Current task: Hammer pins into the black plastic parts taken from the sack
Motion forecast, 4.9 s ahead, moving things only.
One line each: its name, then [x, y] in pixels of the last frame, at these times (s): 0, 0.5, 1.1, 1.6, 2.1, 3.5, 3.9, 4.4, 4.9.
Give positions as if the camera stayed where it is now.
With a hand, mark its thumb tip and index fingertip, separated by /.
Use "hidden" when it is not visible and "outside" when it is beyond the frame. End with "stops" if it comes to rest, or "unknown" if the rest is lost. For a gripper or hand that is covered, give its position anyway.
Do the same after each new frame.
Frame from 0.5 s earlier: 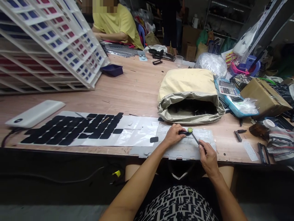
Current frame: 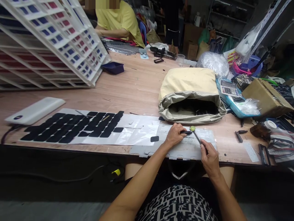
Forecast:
small yellow-faced hammer: [199, 140] [217, 140] [217, 141] [217, 141] [216, 140] [198, 139] [205, 138] [219, 140] [218, 140]
black plastic part: [186, 133] [186, 133] [190, 174] hidden hidden hidden hidden hidden hidden
black plastic part: hidden hidden hidden hidden hidden [185, 131] [187, 131] [190, 138] hidden
left hand: [185, 134]/[187, 132] [185, 134]/[187, 132] [187, 175]/[190, 172] [197, 155]/[198, 153] [180, 111]/[178, 111] [185, 133]/[186, 131] [185, 132]/[186, 131] [186, 139]/[188, 140] [177, 167]/[176, 171]
right hand: [202, 146]/[199, 140] [218, 142]/[217, 137] [218, 144]/[217, 139] [218, 144]/[217, 139] [218, 144]/[217, 139] [202, 143]/[198, 138] [208, 143]/[205, 138] [220, 142]/[219, 138] [219, 142]/[219, 138]

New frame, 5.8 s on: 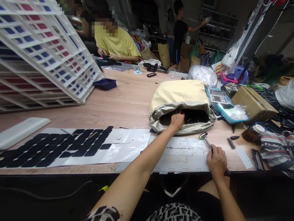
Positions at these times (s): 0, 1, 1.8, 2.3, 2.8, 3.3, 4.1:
small yellow-faced hammer: [210, 147] [197, 149] [189, 153] [205, 147] stops
left hand: [183, 119]/[184, 117] [177, 146]/[177, 143] [177, 146]/[178, 143] [177, 142]/[178, 142] [172, 182]/[170, 188] [180, 122]/[178, 125] [177, 118]/[174, 118]
right hand: [212, 151]/[212, 146] [199, 155]/[198, 148] [193, 158]/[190, 152] [206, 150]/[206, 145] stops

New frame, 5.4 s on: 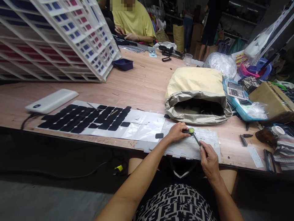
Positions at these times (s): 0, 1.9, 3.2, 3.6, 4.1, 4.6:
small yellow-faced hammer: [198, 142] [219, 142] [218, 142] [204, 144] [204, 145] [222, 143]
left hand: [189, 135]/[189, 133] [185, 173]/[183, 172] [191, 139]/[191, 136] stops
right hand: [202, 148]/[199, 141] [220, 145]/[219, 140] [220, 145]/[219, 139] [207, 150]/[204, 142] [208, 151]/[204, 144] [223, 146]/[222, 140]

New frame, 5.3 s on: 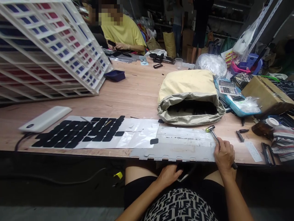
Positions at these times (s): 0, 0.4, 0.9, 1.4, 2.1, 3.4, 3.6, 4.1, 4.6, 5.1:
small yellow-faced hammer: [218, 141] [217, 141] [218, 142] [218, 141] [197, 142] [214, 141] stops
black plastic part: hidden hidden hidden [186, 134] [185, 133] [187, 141] [190, 180] hidden hidden hidden
left hand: [181, 171]/[178, 175] [187, 119]/[186, 118] [181, 110]/[178, 111] [185, 136]/[185, 133] [186, 135]/[187, 132] [185, 145]/[187, 143] [186, 179]/[189, 175] [190, 178]/[190, 179] [196, 113]/[193, 113] [192, 131]/[192, 128]
right hand: [220, 144]/[218, 138] [220, 144]/[218, 138] [219, 145]/[218, 138] [219, 144]/[218, 138] [201, 147]/[197, 140] [216, 144]/[215, 139] stops

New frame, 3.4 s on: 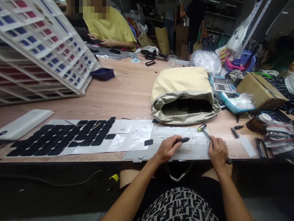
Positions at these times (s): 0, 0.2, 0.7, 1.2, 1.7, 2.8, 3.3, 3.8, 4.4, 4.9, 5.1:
small yellow-faced hammer: [210, 139] [210, 139] [210, 139] [210, 139] [211, 139] [191, 143] [203, 140] [212, 140] stops
black plastic part: [183, 140] [187, 178] hidden hidden hidden hidden hidden hidden hidden hidden hidden
black plastic part: hidden hidden hidden hidden [187, 129] [180, 133] [183, 134] [185, 150] hidden hidden hidden
left hand: [181, 144]/[183, 142] [183, 178]/[186, 173] [187, 177]/[187, 177] [191, 111]/[189, 111] [188, 130]/[188, 127] [185, 137]/[183, 134] [185, 137]/[183, 135] [186, 153]/[186, 152] [193, 169]/[193, 165] [192, 114]/[197, 110] [193, 115]/[194, 113]
right hand: [212, 141]/[211, 136] [212, 141]/[211, 136] [212, 142]/[211, 137] [212, 141]/[211, 136] [212, 142]/[211, 136] [196, 147]/[191, 140] [206, 144]/[203, 138] [214, 142]/[212, 137] stops

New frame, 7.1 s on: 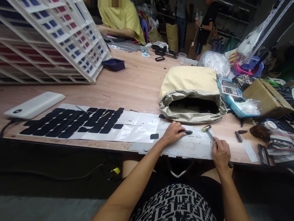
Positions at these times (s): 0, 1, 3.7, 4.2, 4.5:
left hand: [185, 132]/[187, 131] [194, 164]/[196, 161] unknown

